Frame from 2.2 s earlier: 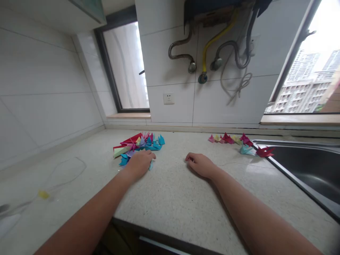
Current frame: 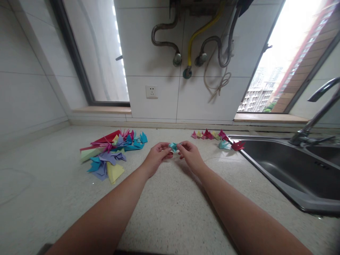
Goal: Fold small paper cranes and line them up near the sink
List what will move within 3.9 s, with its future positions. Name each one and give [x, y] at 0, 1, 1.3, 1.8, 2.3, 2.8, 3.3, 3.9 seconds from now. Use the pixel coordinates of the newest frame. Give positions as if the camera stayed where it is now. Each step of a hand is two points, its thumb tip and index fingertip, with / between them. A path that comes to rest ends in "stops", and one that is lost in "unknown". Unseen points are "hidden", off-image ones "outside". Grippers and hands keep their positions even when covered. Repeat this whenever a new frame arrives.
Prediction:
left hand: [171, 149]/[171, 145] [167, 146]/[168, 145] [168, 147]/[169, 145] [170, 147]/[169, 147] [168, 146]/[169, 148] stops

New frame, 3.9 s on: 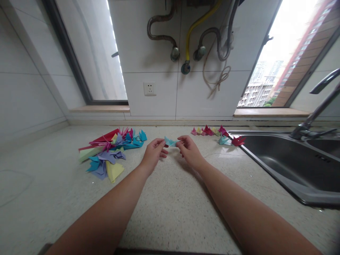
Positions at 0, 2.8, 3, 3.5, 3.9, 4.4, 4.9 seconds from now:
small light blue paper crane: [171, 143] [219, 128] stops
left hand: [166, 142]/[166, 142] [171, 147]/[172, 150] [171, 147]/[172, 150] [172, 147]/[173, 151] [172, 151]/[172, 154] [170, 154]/[172, 154] [146, 144]/[148, 138]
right hand: [177, 143]/[178, 140] [229, 116]/[224, 119] [201, 127]/[199, 131] [172, 146]/[170, 148] [171, 148]/[170, 149] stops

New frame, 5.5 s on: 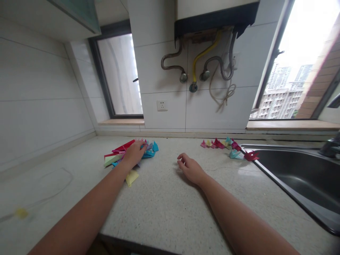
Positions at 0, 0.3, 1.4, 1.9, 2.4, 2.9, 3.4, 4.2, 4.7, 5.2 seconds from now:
lavender paper crane: [143, 146] [180, 148] [178, 157] [181, 155] [180, 156] [179, 155] [181, 157] [182, 156] [181, 154] [179, 154]
left hand: [148, 146]/[148, 146] [179, 148]/[181, 149] [179, 160]/[176, 156] [178, 156]/[167, 145] [179, 157]/[179, 153] [176, 154]/[177, 151] [183, 163]/[181, 153] [182, 162]/[181, 153] [181, 160]/[179, 152] [181, 160]/[179, 151]
right hand: [179, 161]/[179, 160] [186, 153]/[184, 156] [180, 158]/[182, 156] [185, 155]/[185, 150] [186, 153]/[185, 149] [187, 152]/[188, 150] [187, 153]/[189, 150] [188, 152]/[189, 150] [190, 151]/[190, 151] [185, 154]/[185, 158]

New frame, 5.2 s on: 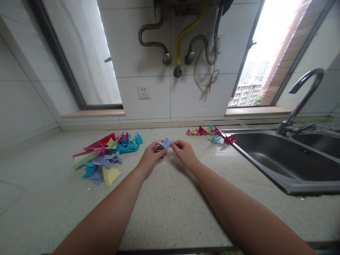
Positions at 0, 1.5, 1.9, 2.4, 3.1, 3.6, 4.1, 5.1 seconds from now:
left hand: [168, 150]/[165, 141] [165, 148]/[164, 142] [164, 147]/[163, 143] [163, 146]/[162, 144] [164, 148]/[164, 146] [164, 148]/[162, 146] [162, 147]/[161, 146] [160, 146]/[157, 144]
right hand: [171, 144]/[172, 148] [170, 146]/[170, 145] [171, 146]/[169, 144] [173, 147]/[170, 139] [168, 150]/[167, 151] [170, 148]/[170, 146] [174, 146]/[173, 143] [167, 158]/[162, 156]

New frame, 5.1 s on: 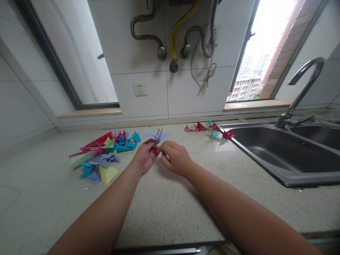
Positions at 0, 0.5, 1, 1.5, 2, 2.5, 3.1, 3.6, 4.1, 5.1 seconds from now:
lavender paper crane: [157, 137] [158, 138] [159, 140] [160, 145] [160, 146] [160, 146] [159, 139] [157, 138] [156, 138] [166, 139]
left hand: [157, 144]/[154, 142] [157, 143]/[156, 141] [158, 144]/[158, 142] [161, 145]/[163, 141] [164, 147]/[165, 143] [164, 147]/[165, 143] [158, 143]/[156, 141] [157, 143]/[155, 141] [156, 140]/[155, 136] [160, 142]/[159, 140]
right hand: [163, 155]/[159, 153] [166, 151]/[162, 142] [167, 143]/[165, 138] [167, 140]/[167, 146] [165, 142]/[167, 147] [166, 142]/[165, 146] [173, 143]/[170, 137] [167, 148]/[162, 137] [163, 152]/[155, 140] [171, 137]/[172, 135]

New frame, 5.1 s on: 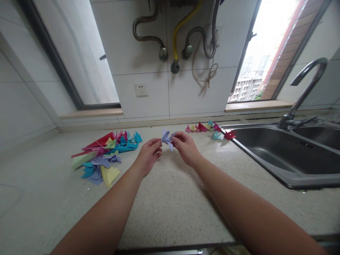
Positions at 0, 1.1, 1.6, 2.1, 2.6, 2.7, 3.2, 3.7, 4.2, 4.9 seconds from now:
lavender paper crane: [167, 140] [196, 134] [197, 135] [199, 133] [199, 134] [199, 134] [201, 134] [201, 134] [200, 134] [209, 136]
left hand: [161, 143]/[160, 141] [166, 149]/[166, 149] [166, 150]/[167, 149] [167, 151]/[168, 151] [168, 151]/[169, 151] [168, 151]/[169, 151] [167, 151]/[169, 151] [168, 151]/[169, 151] [169, 151]/[169, 151] [170, 156]/[172, 156]
right hand: [172, 138]/[173, 136] [196, 142]/[198, 132] [197, 141]/[199, 137] [198, 141]/[201, 138] [199, 141]/[203, 138] [200, 141]/[203, 138] [200, 140]/[205, 138] [200, 140]/[205, 137] [198, 138]/[206, 133] [169, 157]/[166, 151]

